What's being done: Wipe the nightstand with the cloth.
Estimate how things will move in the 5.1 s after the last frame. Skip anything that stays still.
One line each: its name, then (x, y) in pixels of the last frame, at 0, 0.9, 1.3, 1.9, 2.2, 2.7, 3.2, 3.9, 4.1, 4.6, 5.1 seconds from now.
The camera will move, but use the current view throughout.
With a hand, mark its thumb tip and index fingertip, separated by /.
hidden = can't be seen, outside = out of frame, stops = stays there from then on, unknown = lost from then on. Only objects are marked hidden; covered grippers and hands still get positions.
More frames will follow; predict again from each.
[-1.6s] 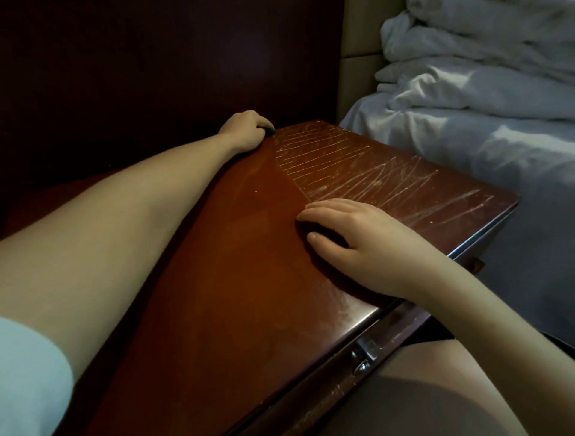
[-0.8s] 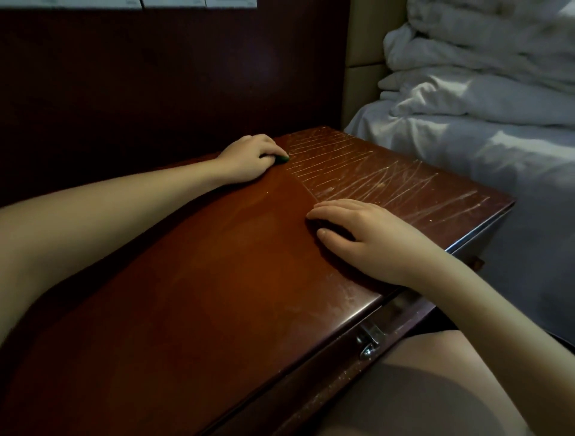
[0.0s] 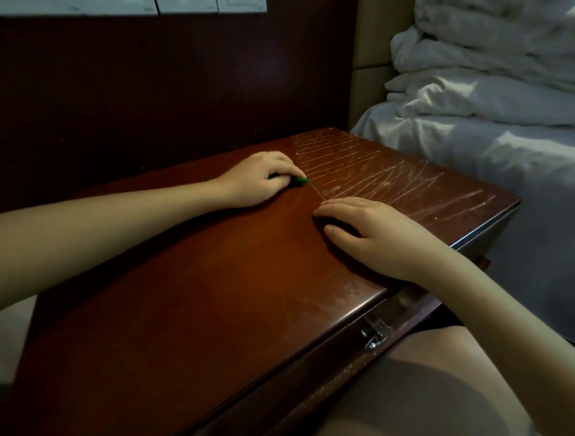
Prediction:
green cloth: (296, 181) (285, 140) (291, 149) (299, 200) (299, 191) (284, 147) (289, 170) (342, 278) (346, 281) (287, 173) (295, 173)
left hand: (289, 177)/(306, 177) (279, 136)/(291, 137) (286, 145)/(298, 147) (290, 196)/(309, 196) (288, 188)/(307, 190) (280, 141)/(292, 143) (283, 163)/(299, 162) (341, 279)/(370, 270) (342, 282)/(371, 278) (281, 165)/(295, 168) (290, 164)/(305, 165)
right hand: (320, 224)/(306, 202) (321, 224)/(306, 202) (321, 224)/(305, 202) (321, 224)/(306, 202) (321, 224)/(305, 202) (320, 222)/(304, 201) (322, 223)/(304, 200) (355, 227)/(339, 208) (366, 228)/(346, 207) (399, 233)/(370, 216) (410, 234)/(372, 220)

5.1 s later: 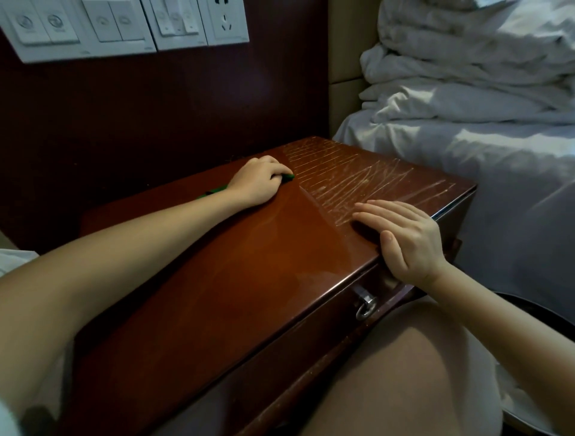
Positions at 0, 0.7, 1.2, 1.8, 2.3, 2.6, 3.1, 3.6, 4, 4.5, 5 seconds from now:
green cloth: (286, 178) (329, 241) (331, 241) (284, 172) (289, 180) (307, 204) (331, 252) (287, 183) (277, 170) (293, 184) (331, 239)
left hand: (280, 171)/(293, 171) (324, 239)/(346, 235) (324, 236)/(347, 235) (277, 165)/(289, 166) (283, 175)/(294, 169) (300, 196)/(317, 189) (326, 253)/(351, 245) (280, 181)/(295, 179) (271, 170)/(284, 169) (286, 179)/(302, 175) (327, 237)/(350, 231)

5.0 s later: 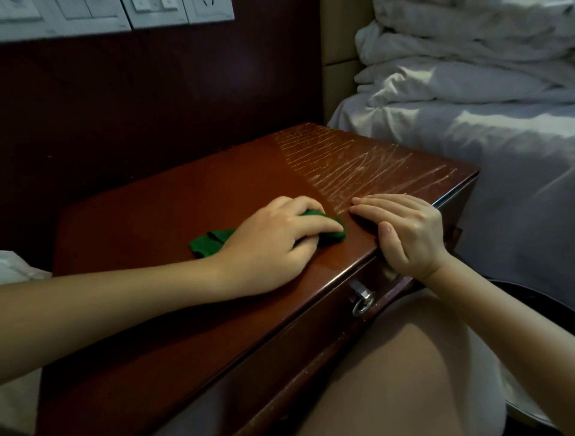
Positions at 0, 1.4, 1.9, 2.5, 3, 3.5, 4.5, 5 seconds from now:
green cloth: (325, 232) (283, 161) (325, 213) (337, 255) (287, 173) (277, 155) (332, 232) (317, 208)
left hand: (320, 229)/(346, 223) (274, 156)/(289, 153) (317, 205)/(342, 199) (325, 253)/(357, 247) (280, 168)/(296, 166) (269, 152)/(286, 150) (323, 232)/(348, 229) (308, 204)/(332, 204)

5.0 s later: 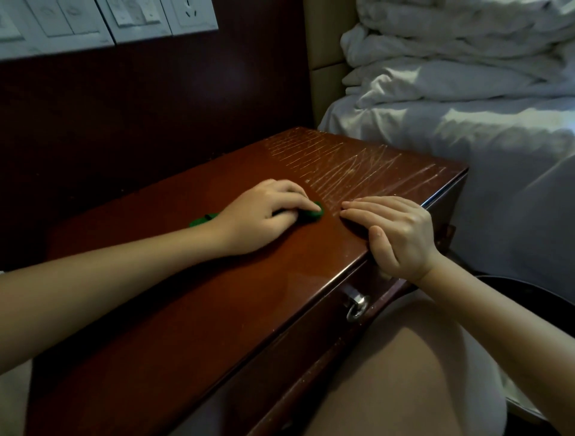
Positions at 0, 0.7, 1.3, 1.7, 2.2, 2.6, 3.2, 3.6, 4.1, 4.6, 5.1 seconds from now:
green cloth: (307, 214) (264, 157) (288, 174) (322, 218) (333, 263) (288, 188) (265, 156) (283, 166) (320, 219) (315, 238) (287, 176)
left hand: (297, 210)/(322, 209) (256, 157)/(272, 156) (280, 167)/(298, 167) (312, 213)/(336, 212) (318, 258)/(350, 256) (279, 185)/(299, 182) (258, 153)/(272, 150) (277, 162)/(292, 158) (311, 218)/(335, 211) (304, 236)/(332, 232) (277, 175)/(296, 171)

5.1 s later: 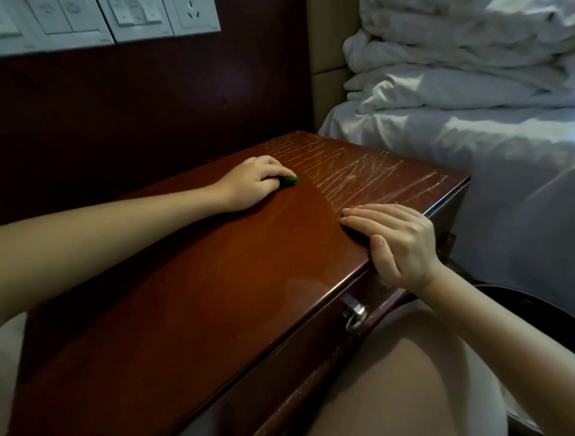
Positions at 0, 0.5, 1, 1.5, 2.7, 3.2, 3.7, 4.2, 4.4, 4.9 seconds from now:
green cloth: (287, 181) (261, 155) (273, 160) (308, 186) (263, 157) (273, 164) (315, 192) (328, 215) (317, 195) (269, 159)
left hand: (277, 180)/(296, 176) (253, 154)/(267, 150) (263, 159)/(281, 154) (301, 179)/(320, 175) (255, 157)/(269, 153) (265, 160)/(282, 157) (306, 184)/(327, 179) (316, 210)/(341, 208) (308, 190)/(330, 187) (262, 157)/(277, 157)

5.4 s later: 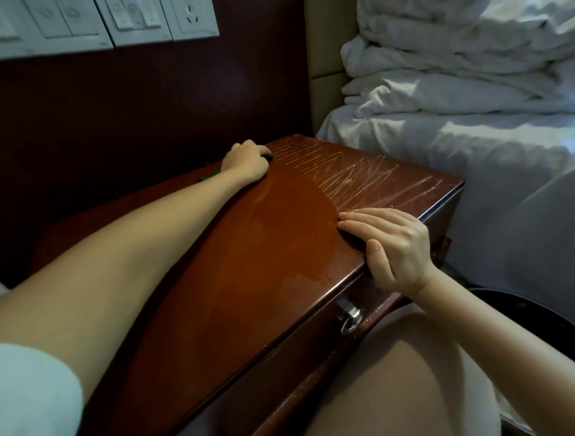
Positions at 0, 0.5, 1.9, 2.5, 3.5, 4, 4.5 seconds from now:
green cloth: (267, 158) (290, 167) (261, 160) (263, 157) (333, 205) (326, 198) (273, 164)
left hand: (258, 159)/(272, 150) (282, 162)/(297, 157) (254, 158)/(269, 157) (253, 158)/(270, 150) (325, 198)/(347, 195) (316, 195)/(337, 193) (266, 161)/(282, 161)

